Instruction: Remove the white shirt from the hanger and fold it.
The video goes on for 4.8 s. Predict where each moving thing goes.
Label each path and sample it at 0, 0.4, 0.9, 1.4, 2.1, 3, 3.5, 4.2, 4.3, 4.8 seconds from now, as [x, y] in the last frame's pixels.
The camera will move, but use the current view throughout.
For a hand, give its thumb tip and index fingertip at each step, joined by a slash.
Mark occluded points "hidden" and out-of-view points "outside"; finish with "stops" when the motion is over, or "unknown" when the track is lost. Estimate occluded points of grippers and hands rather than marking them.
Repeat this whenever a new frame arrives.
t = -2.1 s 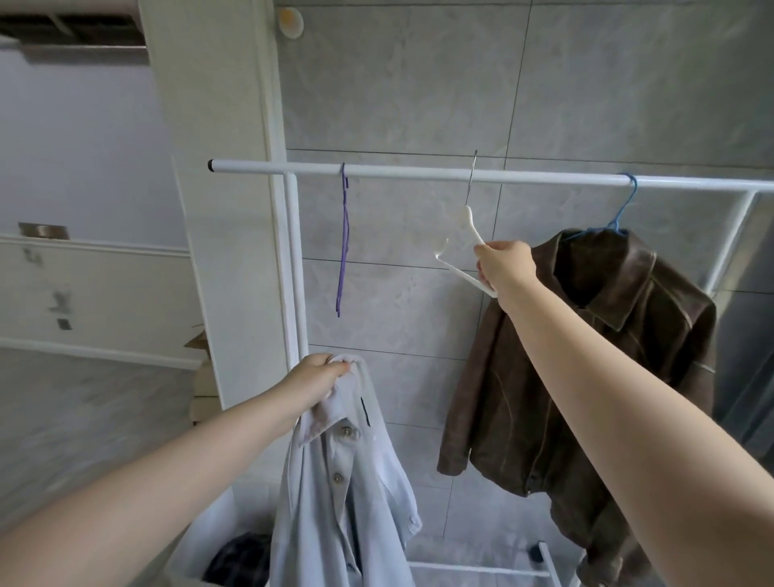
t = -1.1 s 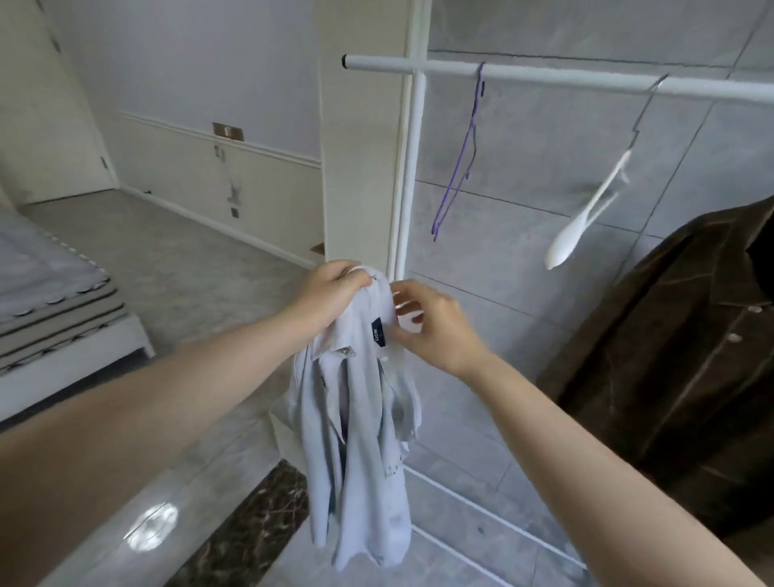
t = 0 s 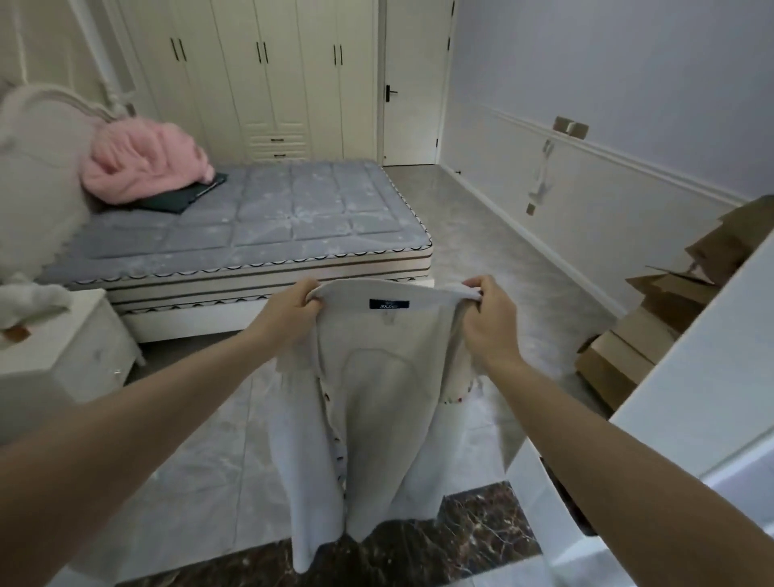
white button-up shirt: [373, 411] [371, 335] [379, 276] [326, 242] [289, 221] [269, 177] [258, 170] [274, 164] [274, 166] [274, 179]
left hand: [318, 301]/[323, 304] [310, 287]/[320, 287] [318, 251]/[322, 249] [292, 213]/[291, 216] [253, 177]/[250, 184] [238, 159]/[239, 156] [233, 140]/[236, 140] [246, 132]/[243, 134] [246, 136]/[244, 137] [253, 150]/[253, 151]
right hand: [475, 302]/[461, 291] [429, 244]/[418, 231] [409, 198]/[398, 187] [365, 176]/[357, 168] [331, 167]/[333, 170] [291, 147]/[286, 145] [287, 134]/[288, 141] [295, 133]/[298, 133] [295, 135]/[299, 134] [298, 147]/[301, 150]

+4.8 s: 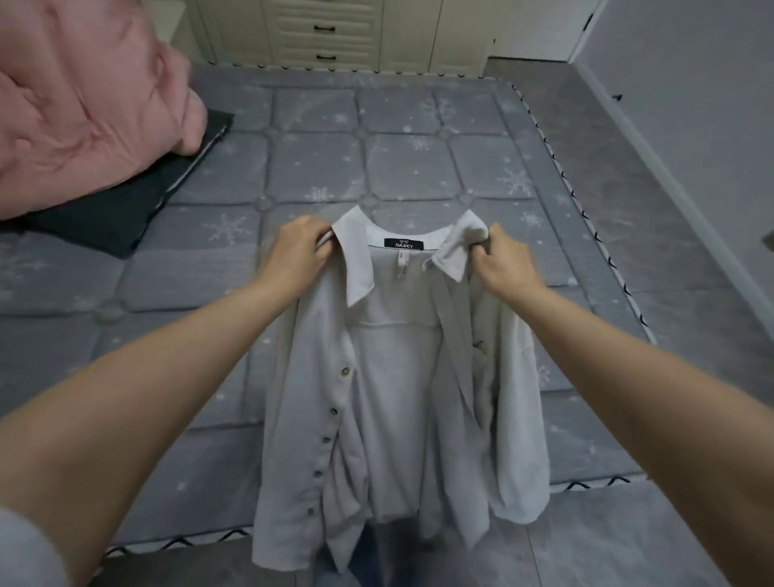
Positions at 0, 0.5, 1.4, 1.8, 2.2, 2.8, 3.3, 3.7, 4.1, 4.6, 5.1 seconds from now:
white button-up shirt: [399, 387] [379, 374] [382, 356] [376, 367] [371, 360] [378, 363] [381, 368] [376, 367] [374, 368] [374, 361] [380, 365]
left hand: [326, 243]/[325, 247] [332, 260]/[329, 270] [351, 327]/[339, 304] [335, 396]/[315, 384] [346, 396]/[345, 397] [306, 395]/[285, 376] [371, 396]/[371, 379] [386, 394]/[370, 392] [388, 405]/[375, 393] [394, 382]/[391, 382] [395, 382]/[389, 388]
right hand: [482, 244]/[485, 246] [422, 266]/[430, 280] [406, 334]/[411, 310] [387, 398]/[383, 370] [334, 362]/[340, 368] [393, 419]/[394, 427] [376, 453]/[388, 467] [386, 353]/[391, 353] [355, 285]/[364, 284] [384, 278]/[383, 266] [434, 316]/[441, 314]

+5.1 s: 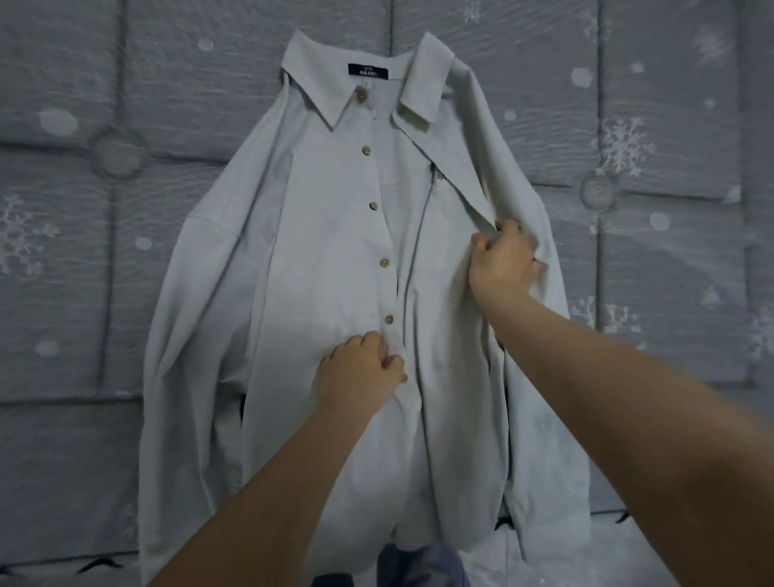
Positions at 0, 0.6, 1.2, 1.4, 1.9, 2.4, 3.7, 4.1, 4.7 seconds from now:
white button-up shirt: [369, 315] [381, 320] [385, 309] [382, 310] [370, 310] [372, 313] [374, 314] [374, 319] [361, 329]
left hand: [393, 354]/[381, 363] [426, 171]/[423, 186] [396, 137]/[377, 98] [391, 232]/[363, 195] [357, 401]/[353, 398] [386, 410]/[372, 395] [370, 430]/[357, 416] [381, 435]/[362, 416] [199, 407]/[170, 385]
right hand: [487, 232]/[497, 228] [404, 323]/[417, 286] [382, 423]/[392, 368] [379, 456]/[390, 388] [415, 461]/[430, 430] [512, 392]/[510, 399] [556, 475]/[554, 490] [444, 453]/[445, 439] [345, 413]/[345, 419]

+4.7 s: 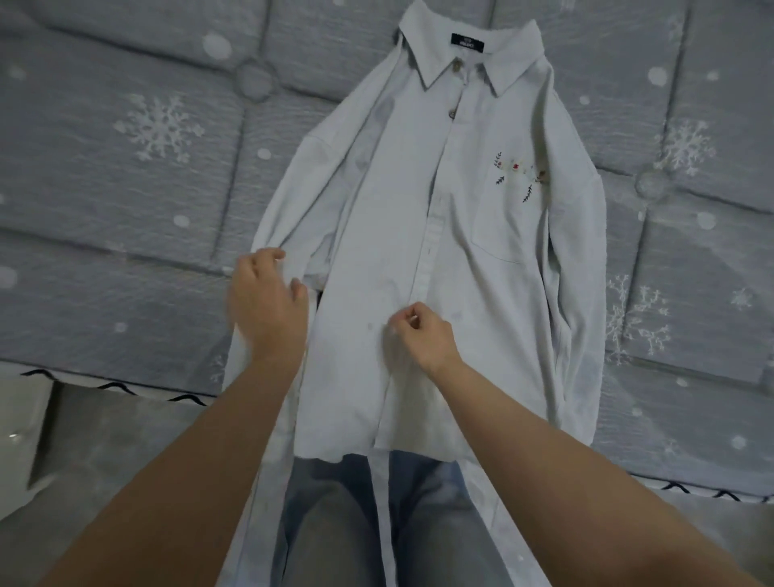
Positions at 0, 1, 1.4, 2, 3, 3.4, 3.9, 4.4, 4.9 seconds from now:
white button-up shirt: [429, 248] [326, 229] [320, 242] [259, 184] [403, 245] [421, 242] [433, 246] [448, 248] [473, 251]
left hand: [296, 281]/[279, 258] [47, 127]/[42, 133] [4, 187]/outside [27, 162]/[27, 149] [366, 271]/[369, 233] [447, 317]/[452, 263] [485, 301]/[488, 291] [587, 306]/[587, 267] [649, 289]/[627, 266]
right hand: [401, 317]/[398, 324] [132, 142]/[140, 141] [115, 118]/[115, 115] [48, 127]/[66, 146] [436, 264]/[426, 263] [472, 278]/[477, 259] [559, 308]/[577, 284] [652, 317]/[645, 323] [709, 245]/[712, 259]

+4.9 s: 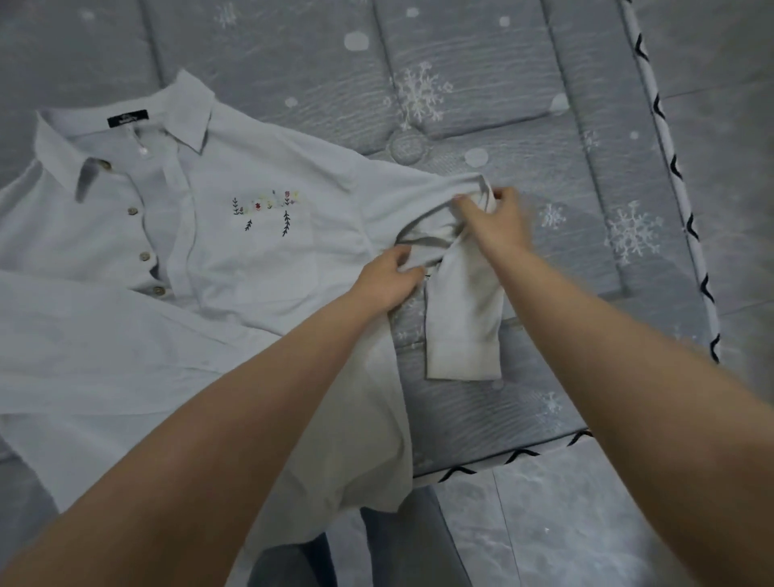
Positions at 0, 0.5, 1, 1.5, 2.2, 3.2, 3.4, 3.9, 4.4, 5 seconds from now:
white button-up shirt: [206, 327] [228, 312] [271, 279] [324, 290] [248, 292] [154, 350] [147, 347] [172, 332] [181, 329] [196, 323]
left hand: [424, 267]/[408, 246] [492, 207]/[494, 211] [401, 183]/[396, 149] [396, 111]/[392, 105] [480, 244]/[463, 213] [58, 330]/[166, 313] [30, 355]/[134, 334] [152, 387]/[158, 372] [50, 204]/[44, 195] [55, 157]/[56, 152]
right hand: [454, 196]/[480, 201] [559, 220]/[555, 202] [472, 253]/[467, 251] [582, 138]/[550, 147] [579, 178]/[580, 191] [219, 379]/[158, 335] [192, 408]/[139, 365] [183, 373]/[166, 345] [188, 174]/[177, 112] [187, 122]/[194, 102]

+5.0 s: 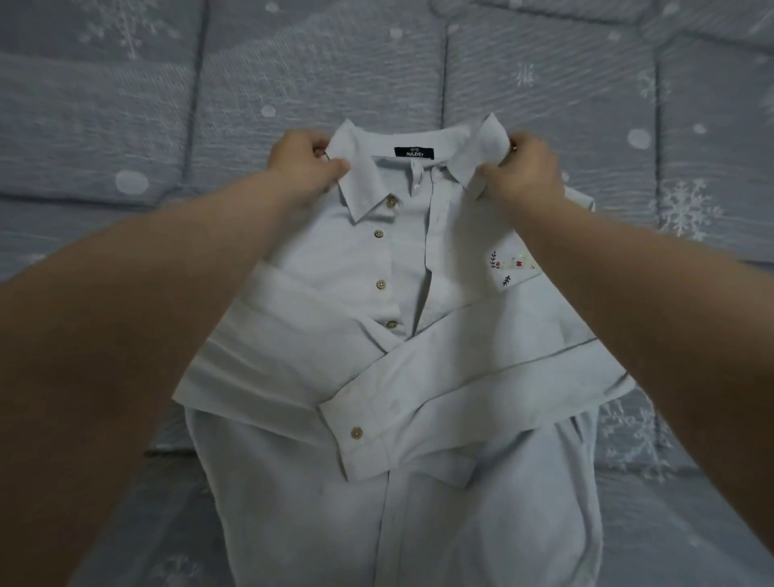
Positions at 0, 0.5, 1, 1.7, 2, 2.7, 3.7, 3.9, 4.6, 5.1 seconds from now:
white button-up shirt: [405, 369] [395, 452] [399, 494] [418, 550] [412, 555] [403, 519] [407, 509] [406, 516] outside outside
left hand: [347, 165]/[340, 157] [320, 274]/[319, 249] [325, 531]/[326, 506] outside outside outside outside/[594, 553] [573, 586]/[575, 547] outside outside
right hand: [486, 173]/[493, 154] [531, 306]/[538, 289] [523, 515]/[520, 483] outside outside [576, 538]/[572, 484] [585, 400]/[597, 372] [597, 405]/[602, 384] [539, 456]/[531, 413] [443, 482]/[449, 450]

